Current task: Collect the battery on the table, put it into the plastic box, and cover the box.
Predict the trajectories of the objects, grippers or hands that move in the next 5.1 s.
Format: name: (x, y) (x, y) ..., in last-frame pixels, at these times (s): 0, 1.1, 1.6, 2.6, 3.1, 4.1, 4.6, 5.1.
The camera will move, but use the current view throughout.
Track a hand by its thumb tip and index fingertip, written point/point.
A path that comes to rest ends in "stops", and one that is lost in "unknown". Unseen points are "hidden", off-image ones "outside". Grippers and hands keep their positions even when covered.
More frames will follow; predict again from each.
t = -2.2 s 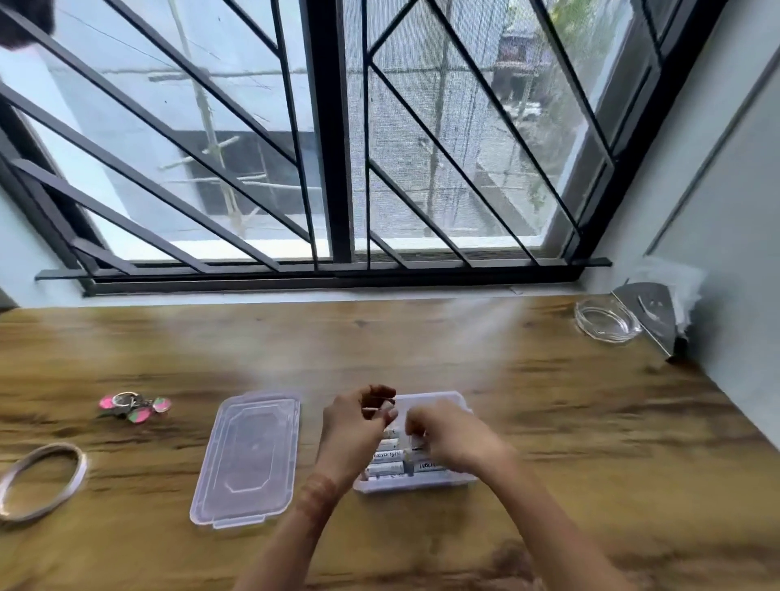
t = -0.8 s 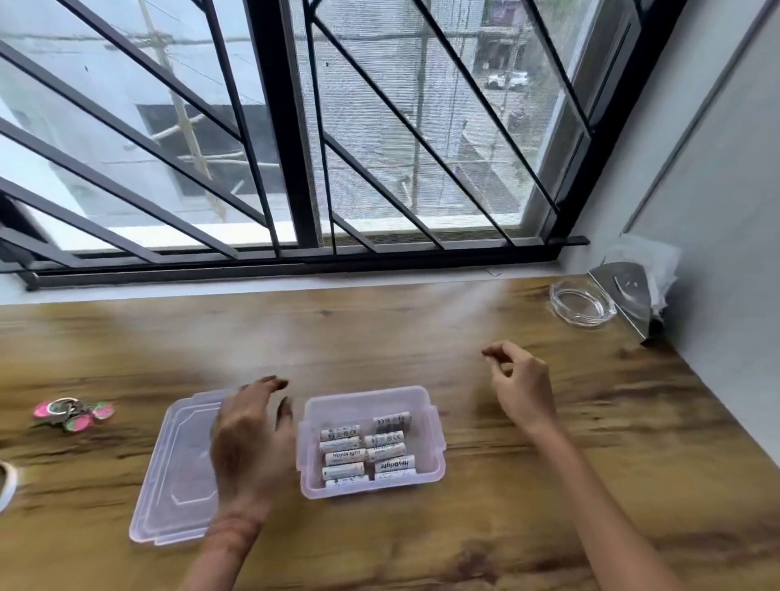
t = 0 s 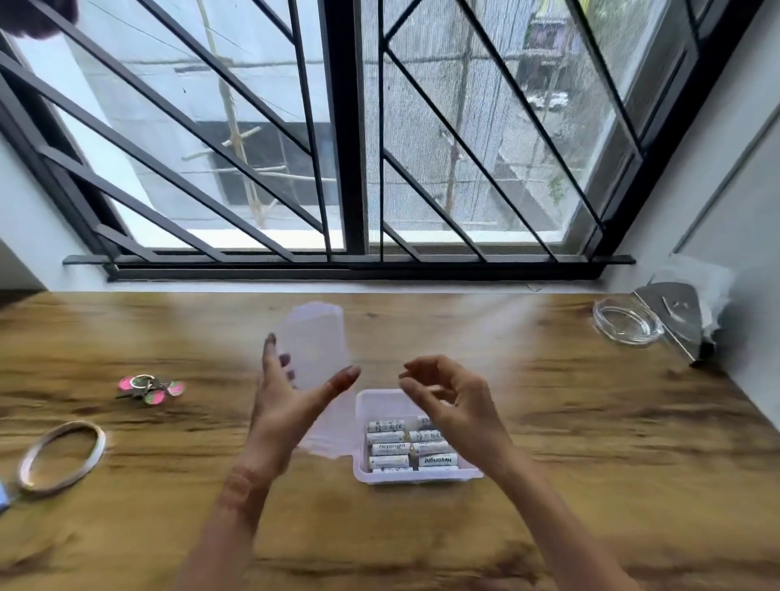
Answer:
clear plastic box with red latches: (414, 439) (414, 439) (415, 443) (413, 442) (414, 441) (748, 435) (753, 424) (772, 419)
clear plastic lid: (317, 375) (420, 431) (417, 431) (414, 430) (415, 431) (768, 422) (767, 413) outside
left hand: (362, 371)/(275, 325) (378, 431)/(356, 397) (369, 438)/(361, 420) (366, 434)/(347, 404) (365, 432)/(365, 434) (629, 432)/(631, 429) (609, 433)/(611, 430) (586, 433)/(590, 429)
right hand: (400, 384)/(402, 369) (517, 494)/(460, 439) (479, 450)/(472, 416) (471, 438)/(488, 401) (473, 435)/(465, 446) outside outside (746, 426)/outside

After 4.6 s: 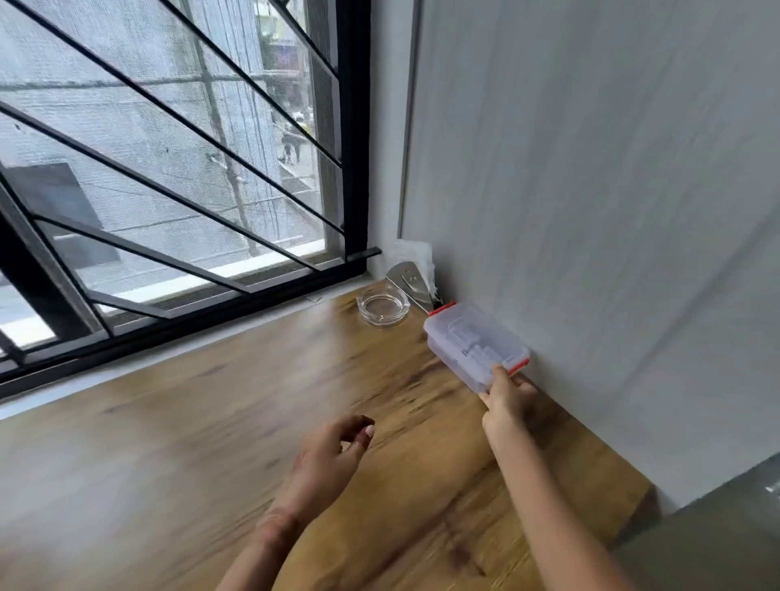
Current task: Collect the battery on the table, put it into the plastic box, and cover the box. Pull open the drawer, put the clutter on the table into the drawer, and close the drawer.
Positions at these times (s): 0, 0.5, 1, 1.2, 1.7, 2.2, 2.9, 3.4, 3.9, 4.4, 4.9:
clear plastic box with red latches: (474, 352) (475, 347) (458, 354) stops
clear plastic lid: (477, 341) (479, 338) (463, 349) stops
left hand: (370, 422)/(375, 416) (347, 435)/(354, 428) (150, 569)/(166, 549) outside unknown
right hand: (491, 365)/(497, 365) (457, 363)/(503, 356) (225, 464)/(240, 428) outside/(84, 561) unknown

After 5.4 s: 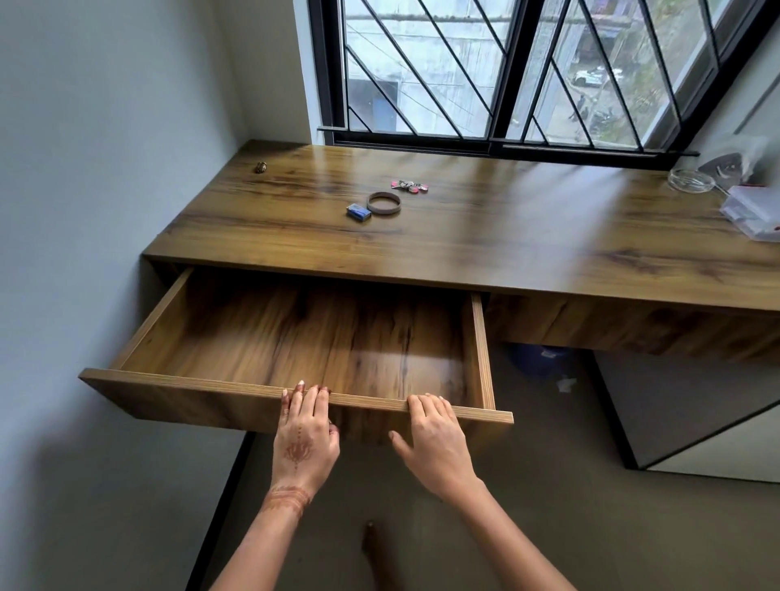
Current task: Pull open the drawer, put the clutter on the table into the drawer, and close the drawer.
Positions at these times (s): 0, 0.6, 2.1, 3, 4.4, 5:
wooden drawer: (311, 353) (305, 363) (316, 378) stops
small blue box: (358, 212) (358, 212) (358, 207) (375, 287) hidden hidden
thin tape ring: (384, 203) (384, 203) (382, 200) (401, 267) hidden hidden
left hand: (326, 441)/(319, 401) (322, 435)/(316, 424) (369, 217)/(346, 198) (382, 308)/(369, 274) (310, 224)/(302, 209) (267, 167)/(265, 164)
right hand: (390, 431)/(408, 398) (386, 459)/(405, 435) (381, 216)/(391, 201) (407, 290)/(408, 282) (390, 211)/(400, 201) (405, 193)/(403, 189)

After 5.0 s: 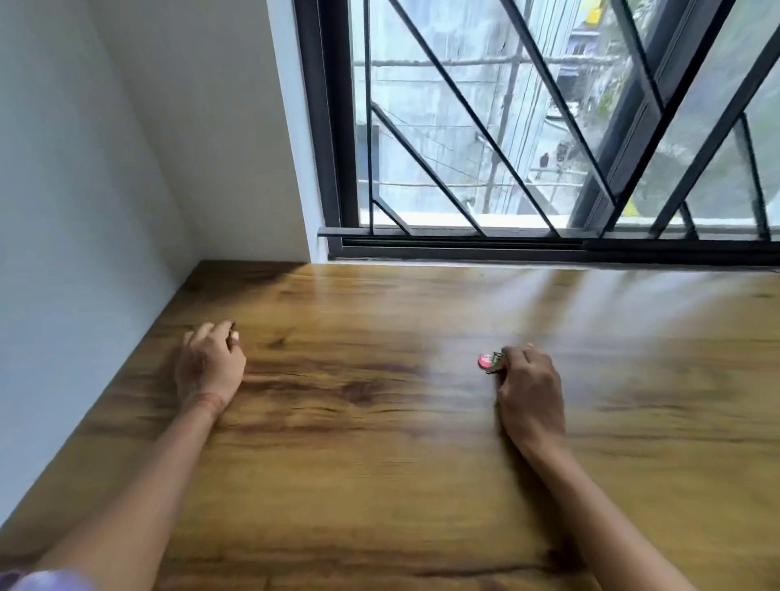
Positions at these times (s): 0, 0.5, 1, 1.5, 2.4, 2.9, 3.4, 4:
keychain with pink charms: (494, 362) (502, 380) outside outside outside outside hidden hidden
small brown hair clip: (232, 383) (252, 417) outside outside outside outside hidden hidden
left hand: (228, 335)/(225, 322) (270, 415)/(265, 390) outside outside unknown
right hand: (506, 374)/(502, 366) (534, 362)/(523, 345) outside outside unknown

